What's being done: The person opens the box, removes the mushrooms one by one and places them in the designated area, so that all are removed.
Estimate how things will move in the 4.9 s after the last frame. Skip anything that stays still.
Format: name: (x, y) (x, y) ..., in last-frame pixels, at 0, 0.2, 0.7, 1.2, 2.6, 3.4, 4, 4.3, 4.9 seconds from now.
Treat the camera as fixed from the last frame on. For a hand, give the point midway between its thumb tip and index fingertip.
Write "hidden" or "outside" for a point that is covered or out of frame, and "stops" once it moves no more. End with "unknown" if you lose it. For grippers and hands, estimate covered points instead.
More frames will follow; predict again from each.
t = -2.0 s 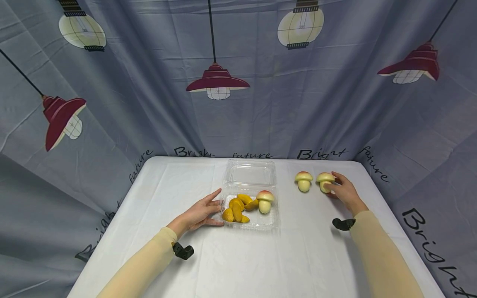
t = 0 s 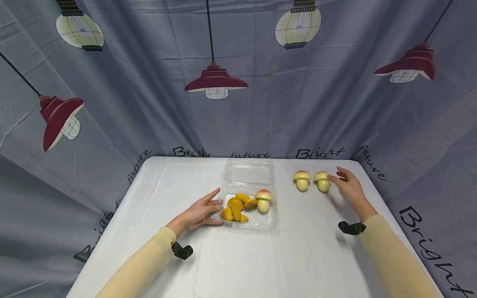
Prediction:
right hand: (340, 171) (335, 169) (313, 172) (293, 178) (268, 194) (266, 200) (260, 201) stops

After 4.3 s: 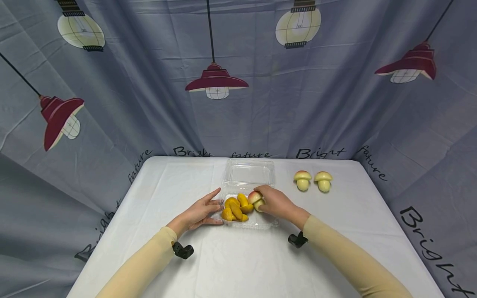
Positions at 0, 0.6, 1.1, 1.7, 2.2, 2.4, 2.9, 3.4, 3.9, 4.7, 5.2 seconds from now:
cream mushroom with reddish cap: (256, 200) (255, 199) (255, 199) (260, 188) (270, 180) (275, 177) (289, 173) (304, 169) (321, 167) (345, 169) (348, 177)
right hand: (260, 199) (259, 200) (257, 199) (263, 189) (272, 180) (278, 177) (293, 171) (309, 167) (326, 164) (350, 166) (354, 174)

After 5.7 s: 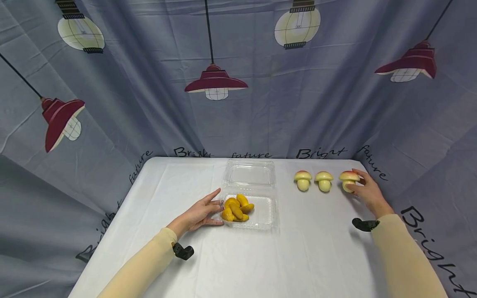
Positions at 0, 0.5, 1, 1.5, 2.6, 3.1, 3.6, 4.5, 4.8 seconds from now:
right hand: (356, 178) (356, 178) (354, 179) (356, 179) (355, 178) (357, 179) (357, 180) (369, 174) (368, 168)

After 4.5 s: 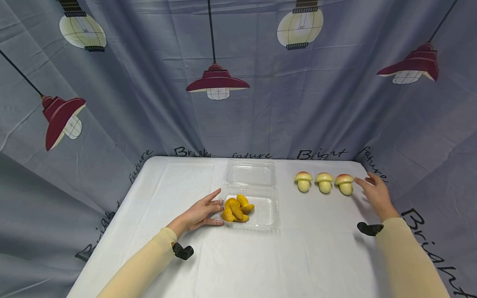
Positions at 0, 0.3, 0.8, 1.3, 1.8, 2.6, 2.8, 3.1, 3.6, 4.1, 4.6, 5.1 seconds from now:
right hand: (370, 175) (368, 169) (338, 161) (301, 167) (276, 174) (248, 192) (243, 196) (239, 201) (234, 205) stops

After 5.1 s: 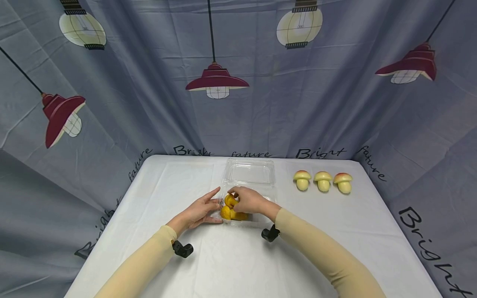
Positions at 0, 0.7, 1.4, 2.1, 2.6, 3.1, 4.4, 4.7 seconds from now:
yellow mushroom: (231, 202) (234, 195) (241, 187) (251, 183) (260, 179) (275, 176) (297, 189) (302, 191)
right hand: (235, 202) (237, 190) (246, 184) (257, 178) (266, 175) (281, 171) (305, 186) (311, 188)

